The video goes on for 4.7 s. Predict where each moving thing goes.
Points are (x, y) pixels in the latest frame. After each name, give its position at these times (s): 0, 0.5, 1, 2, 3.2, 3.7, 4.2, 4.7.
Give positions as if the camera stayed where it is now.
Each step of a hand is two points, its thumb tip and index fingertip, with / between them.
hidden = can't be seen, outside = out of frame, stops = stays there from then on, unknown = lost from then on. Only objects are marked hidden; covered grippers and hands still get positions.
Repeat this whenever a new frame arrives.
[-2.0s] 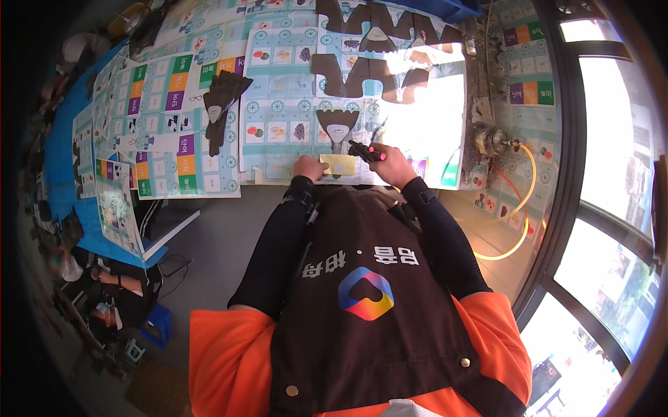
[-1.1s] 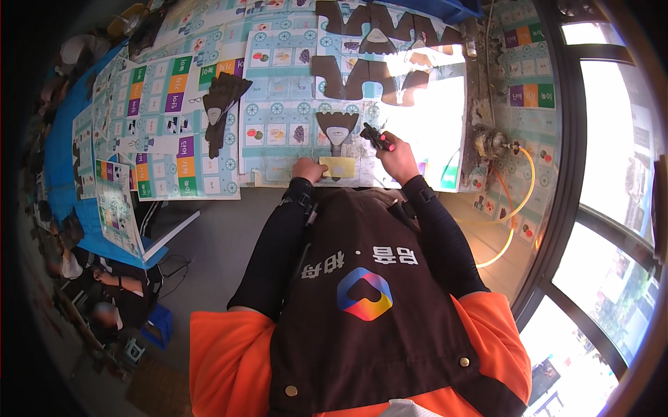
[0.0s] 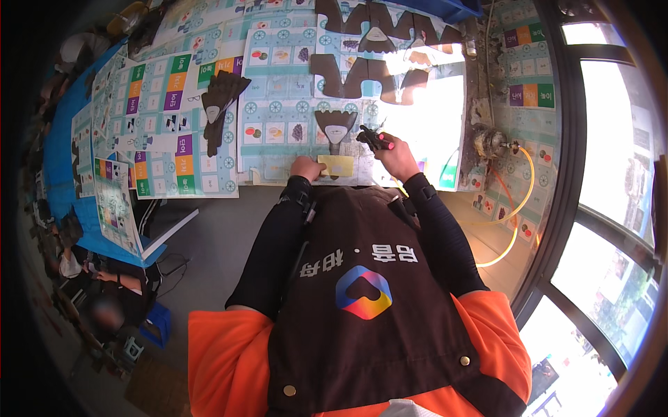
black spray gun with pink knobs: (373, 140) (370, 139) (375, 135) (377, 131) (351, 127) (349, 125) (349, 126) (354, 134)
right hand: (380, 151)/(377, 140) (379, 151)/(376, 140) (382, 148)/(380, 135) (383, 144)/(382, 132) (359, 137)/(357, 121) (357, 135)/(355, 122) (358, 136)/(355, 125) (361, 141)/(359, 134)

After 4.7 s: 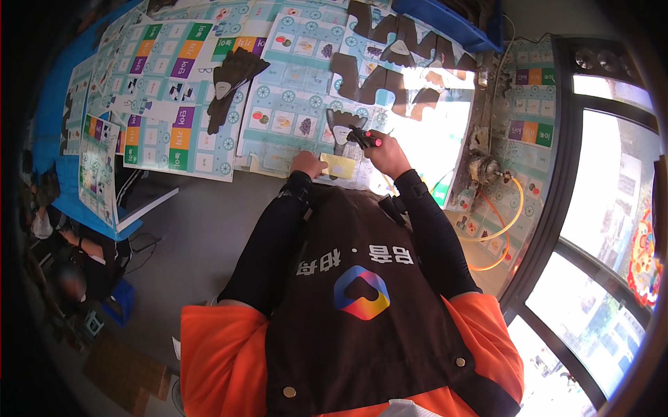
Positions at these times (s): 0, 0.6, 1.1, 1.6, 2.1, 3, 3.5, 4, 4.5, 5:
black spray gun with pink knobs: (362, 139) (361, 142) (360, 141) (361, 134) (361, 130) (363, 145) (362, 144) (367, 149) (429, 154) (438, 156)
yellow card: (338, 166) (337, 166) (337, 167) (337, 166) (337, 166) (337, 166) (336, 166) (336, 166) (265, 144) (265, 144)
left hand: (325, 164)/(318, 171) (325, 164)/(316, 171) (325, 163)/(316, 171) (326, 164)/(317, 172) (325, 164)/(318, 172) (326, 163)/(318, 172) (324, 163)/(316, 171) (323, 165)/(316, 172) (314, 161)/(297, 156) (321, 172)/(315, 166)
right hand: (369, 146)/(367, 139) (368, 149)/(365, 144) (368, 147)/(365, 143) (369, 142)/(366, 134) (369, 142)/(368, 129) (372, 152)/(367, 145) (370, 153)/(366, 146) (373, 159)/(369, 148) (423, 169)/(420, 156) (432, 169)/(430, 158)

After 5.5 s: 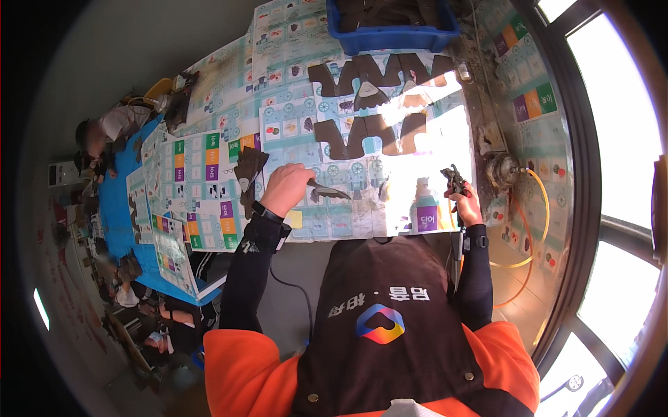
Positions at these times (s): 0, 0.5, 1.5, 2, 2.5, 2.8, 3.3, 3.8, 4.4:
black spray gun with pink knobs: (454, 181) (450, 203) (449, 206) (447, 204) (446, 204) (452, 193) (451, 178) stops
brown fan-shaped piece with grey patch: (328, 192) (308, 142) (301, 97) (343, 107) (331, 102) (338, 101) (341, 93) (340, 97) (330, 84)
left hand: (303, 180)/(310, 178) (303, 129)/(310, 130) (299, 99)/(303, 96) (328, 90)/(332, 88) (312, 83)/(316, 82) (325, 100)/(329, 99) (324, 100)/(329, 97) (314, 104)/(320, 100) (303, 92)/(306, 90)
right hand: (453, 196)/(451, 186) (450, 218)/(457, 202) (447, 223)/(455, 208) (446, 222)/(455, 207) (445, 222)/(454, 206) (453, 209)/(458, 196) (381, 125)/(380, 126) (370, 110)/(369, 109) (373, 112)/(372, 110)

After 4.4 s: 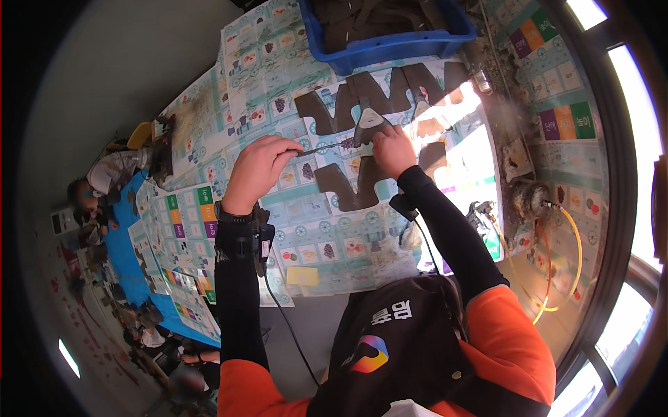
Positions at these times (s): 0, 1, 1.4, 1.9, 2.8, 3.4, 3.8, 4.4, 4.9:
black spray gun with pink knobs: (479, 216) (479, 216) (479, 216) (478, 224) (474, 209) (498, 231) (499, 236) (488, 247) (498, 241)
brown fan-shaped piece with grey patch: hidden hidden (249, 235) (249, 235) (249, 235) (249, 235) (254, 225) (248, 242) (321, 234)
left hand: (292, 151)/(296, 145) (303, 109)/(302, 103) (299, 143)/(293, 139) (306, 154)/(306, 155) (310, 298)/(304, 296) (269, 256)/(260, 257) (266, 249)/(260, 252) (243, 247)/(245, 248) (336, 250)/(337, 251)
right hand: (381, 144)/(379, 141) (439, 178)/(437, 168) (473, 217)/(474, 207) (494, 242)/(495, 235) (473, 222)/(483, 203) (493, 243)/(497, 233) (490, 249)/(500, 235) (483, 257)/(484, 251) (493, 252)/(495, 246)

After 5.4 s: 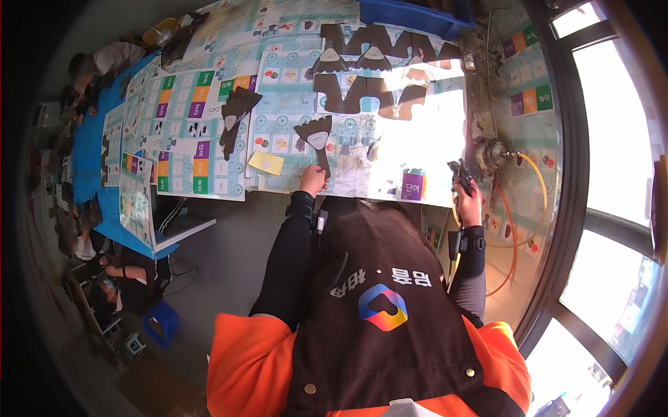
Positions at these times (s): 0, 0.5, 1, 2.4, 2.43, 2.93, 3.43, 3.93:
black spray gun with pink knobs: (461, 176) (436, 169) (426, 172) (356, 173) (356, 173) (352, 172) stops
yellow card: (266, 163) (266, 163) (270, 165) (333, 180) stops
left hand: (324, 170)/(322, 168) (332, 178)/(327, 175) (270, 167)/(253, 160) (328, 183)/(326, 192) stops
right hand: (456, 186)/(459, 181) (432, 181)/(433, 175) (422, 180)/(422, 177) (362, 183)/(363, 175) (361, 183)/(362, 176) (357, 181)/(359, 175) stops

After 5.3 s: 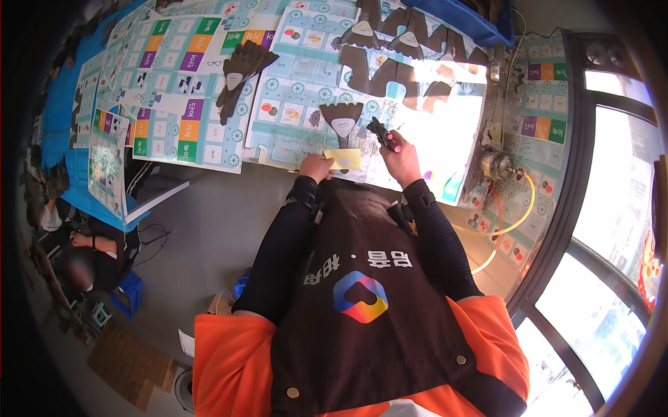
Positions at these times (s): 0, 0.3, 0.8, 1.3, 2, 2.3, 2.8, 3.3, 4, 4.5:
black spray gun with pink knobs: (382, 133) (383, 132) (386, 131) (383, 134) (372, 138) (364, 127) (362, 123) (359, 123) (367, 131) (369, 134)
right hand: (385, 147)/(387, 141) (386, 146)/(389, 138) (389, 144)/(391, 134) (387, 147)/(388, 137) (376, 149)/(377, 138) (370, 139)/(370, 128) (367, 135)/(367, 123) (366, 133)/(367, 125) (374, 139)/(373, 134) (374, 143)/(374, 137)

